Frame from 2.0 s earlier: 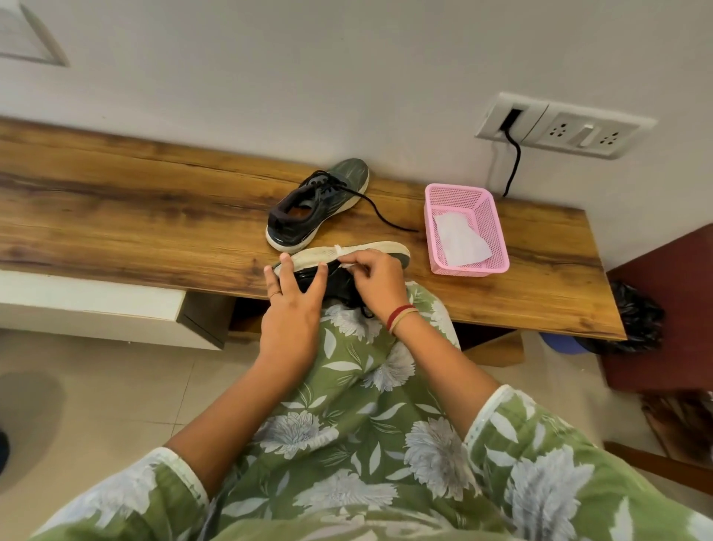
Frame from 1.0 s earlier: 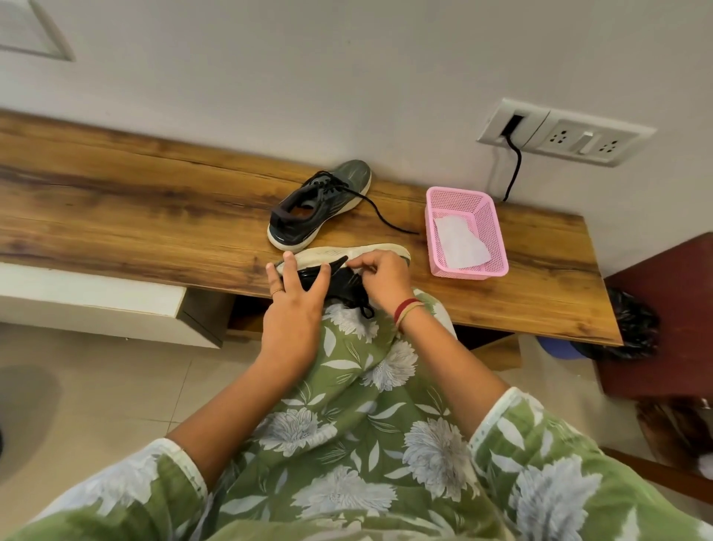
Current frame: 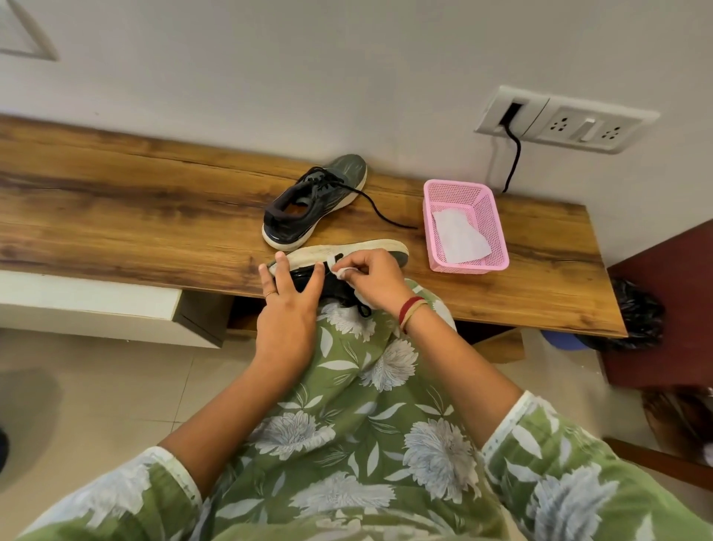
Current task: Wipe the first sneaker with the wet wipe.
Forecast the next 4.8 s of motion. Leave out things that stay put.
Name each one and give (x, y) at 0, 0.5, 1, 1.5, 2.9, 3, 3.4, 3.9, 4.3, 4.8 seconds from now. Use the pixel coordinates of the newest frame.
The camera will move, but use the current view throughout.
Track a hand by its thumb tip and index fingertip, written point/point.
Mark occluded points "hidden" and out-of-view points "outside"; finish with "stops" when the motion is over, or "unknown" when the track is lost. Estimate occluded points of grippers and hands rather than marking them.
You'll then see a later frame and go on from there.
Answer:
dark green sneaker with cream sole: (334, 270) (339, 268) (338, 271) (338, 267) (383, 228) (392, 227) (370, 260) (363, 269) stops
white wet wipe: (341, 269) (384, 263) (373, 267) (388, 238) (495, 235) (517, 236) (478, 268) (369, 250) (418, 257) (416, 272)
left hand: (292, 304)/(315, 257) (290, 304)/(314, 256) (291, 303)/(313, 255) (290, 302)/(311, 254) (327, 254)/(351, 222) (344, 253)/(367, 220) (327, 269)/(358, 248) (326, 280)/(362, 258) (330, 270)/(363, 251) (330, 268)/(361, 252)
right hand: (341, 269)/(331, 267) (388, 242)/(379, 239) (373, 251)/(362, 247) (393, 244)/(387, 236) (517, 208)/(516, 199) (533, 203)/(525, 197) (486, 244)/(477, 230) (378, 245)/(360, 244) (427, 258)/(408, 260) (400, 244)/(384, 240)

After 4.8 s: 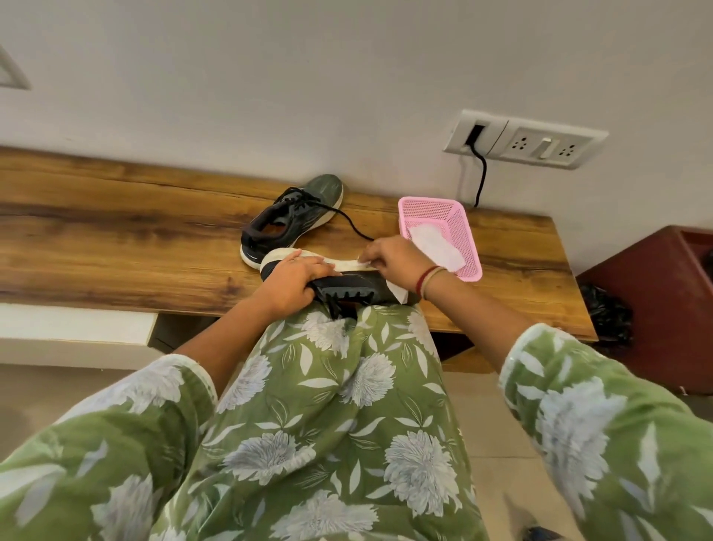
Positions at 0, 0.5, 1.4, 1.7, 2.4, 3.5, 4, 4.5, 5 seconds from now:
white wet wipe: (392, 287) (424, 297) (414, 289) (417, 287) (422, 306) (427, 278) (398, 270) (424, 313) (394, 263)
right hand: (375, 260)/(360, 256) (439, 291)/(427, 283) (427, 306)/(415, 284) (426, 275)/(417, 256) (437, 310)/(432, 311) (440, 261)/(431, 252) (416, 281)/(401, 271) (431, 313)/(425, 310) (410, 278)/(396, 262)

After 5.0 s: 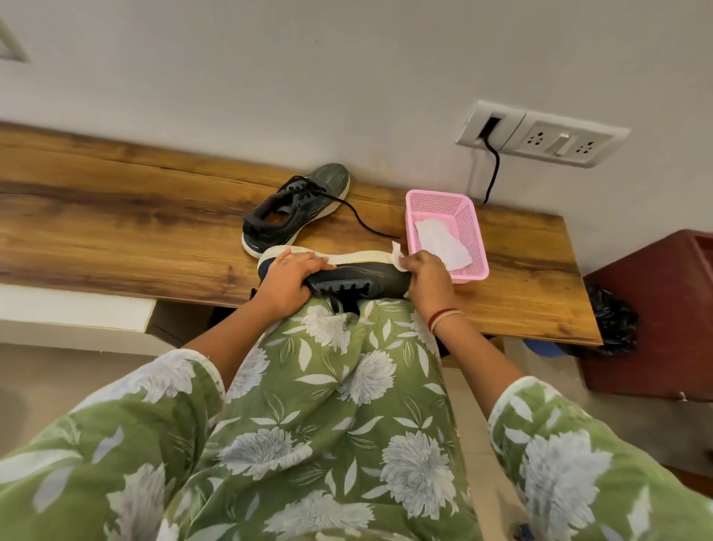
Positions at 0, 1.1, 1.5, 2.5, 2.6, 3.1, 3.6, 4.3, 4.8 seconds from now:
dark green sneaker with cream sole: (340, 274) (341, 274) (341, 274) (346, 190) (353, 199) (355, 268) (370, 282) stops
white wet wipe: (399, 258) (423, 294) (417, 290) (507, 211) (510, 199) (457, 197) (430, 169) (410, 188) (404, 188)
left hand: (305, 283)/(332, 261) (306, 282)/(330, 259) (307, 283)/(330, 260) (312, 190)/(320, 191) (323, 210)/(333, 217) (329, 293)/(344, 289) (340, 301)/(349, 302) stops
right hand: (415, 274)/(401, 257) (434, 299)/(427, 291) (426, 290)/(419, 279) (526, 184)/(526, 167) (527, 153)/(520, 157) (471, 177)/(446, 180) (432, 152)/(412, 153) (412, 180)/(400, 172) (399, 175)/(394, 172)

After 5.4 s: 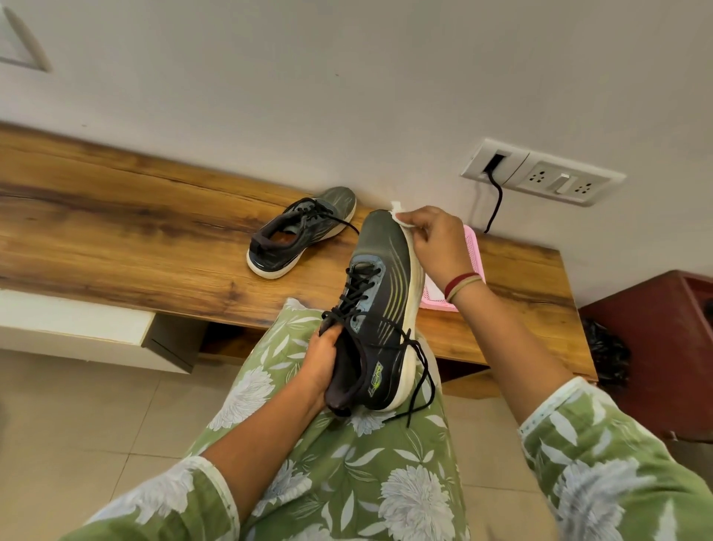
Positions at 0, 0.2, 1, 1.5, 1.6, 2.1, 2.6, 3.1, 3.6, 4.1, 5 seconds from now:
dark green sneaker with cream sole: (377, 311) (378, 315) (381, 317) (381, 316) (379, 315) (372, 305) (378, 310) (372, 318) (362, 324) (360, 324) (359, 331)
white wet wipe: (400, 216) (415, 237) (407, 225) (413, 234) (419, 245) (446, 298) (418, 234) (411, 251) (383, 215) (386, 296) (374, 296)
left hand: (343, 327)/(355, 324) (345, 328)/(358, 326) (345, 327)/(356, 324) (344, 329)/(360, 327) (342, 330)/(357, 329) (339, 321)/(352, 322) (345, 325)/(356, 325) (337, 318)/(366, 264) (351, 329)/(370, 287) (342, 320)/(357, 285) (345, 322)/(357, 291)
right hand: (415, 227)/(400, 215) (429, 258)/(413, 244) (421, 229)/(402, 219) (430, 244)/(416, 231) (431, 260)/(421, 244) (436, 298)/(430, 279) (424, 241)/(414, 228) (389, 254)/(402, 238) (394, 216)/(385, 208) (388, 295)/(376, 290) (382, 296)/(369, 294)

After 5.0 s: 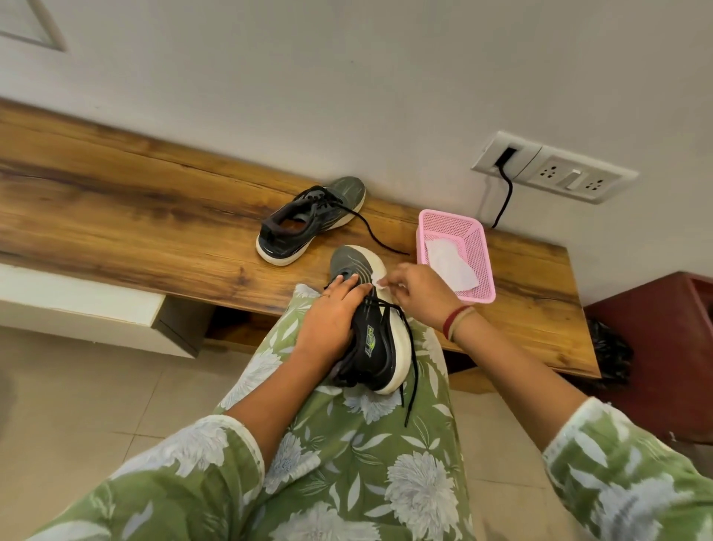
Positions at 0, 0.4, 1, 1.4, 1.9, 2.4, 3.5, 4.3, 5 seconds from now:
dark green sneaker with cream sole: (368, 318) (368, 315) (366, 319) (368, 318) (376, 311) (385, 311) (393, 307) (384, 309) (379, 311)
white wet wipe: (383, 284) (377, 255) (391, 316) (396, 297) (418, 341) (429, 329) (405, 356) (426, 349) (407, 367)
left hand: (353, 309)/(366, 279) (351, 308)/(365, 275) (348, 310)/(367, 279) (351, 308)/(364, 277) (356, 294)/(379, 269) (373, 291)/(394, 276) (398, 283)/(399, 281) (385, 285)/(394, 281) (383, 287)/(392, 285)
right hand: (391, 284)/(378, 283) (376, 247)/(366, 247) (400, 322)/(384, 316) (394, 292)/(383, 286) (432, 342)/(414, 333) (425, 314)/(414, 307) (410, 369)/(402, 345) (423, 356)/(419, 342) (398, 368)/(396, 365)

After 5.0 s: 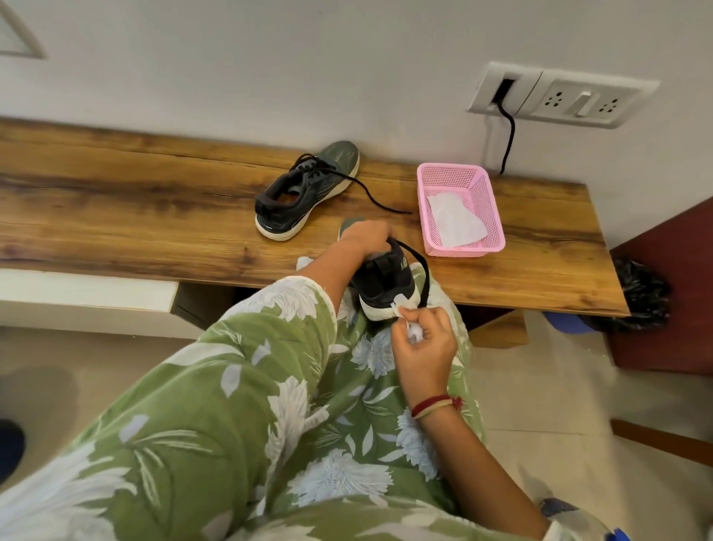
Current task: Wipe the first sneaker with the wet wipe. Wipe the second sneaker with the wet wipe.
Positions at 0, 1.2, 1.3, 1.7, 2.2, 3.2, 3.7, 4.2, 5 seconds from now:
dark green sneaker with cream sole: (381, 271) (377, 212) (382, 210) (381, 205) (399, 199) (388, 200) stops
dark green sneaker with cream sole: (306, 190) (306, 190) (306, 190) (306, 190) (306, 190) (307, 190) (320, 218) (354, 224) (355, 243)
white wet wipe: (410, 320) (423, 328) (420, 330) (415, 323) (414, 324) (400, 316) (397, 290) (401, 299) (420, 297)
left hand: (382, 246)/(393, 244) (390, 212)/(402, 216) (396, 211)/(410, 213) (394, 204)/(370, 181) (413, 229)/(390, 185) (300, 208)/(293, 192) (320, 199)/(314, 201) (347, 205)/(345, 208) (353, 260)/(348, 244)
right hand: (402, 322)/(399, 319) (413, 314)/(412, 300) (412, 314)/(410, 301) (410, 307)/(409, 294) (406, 311)/(405, 298) (392, 295)/(391, 294) (404, 287)/(405, 262) (399, 305)/(417, 277) (435, 291)/(436, 275)

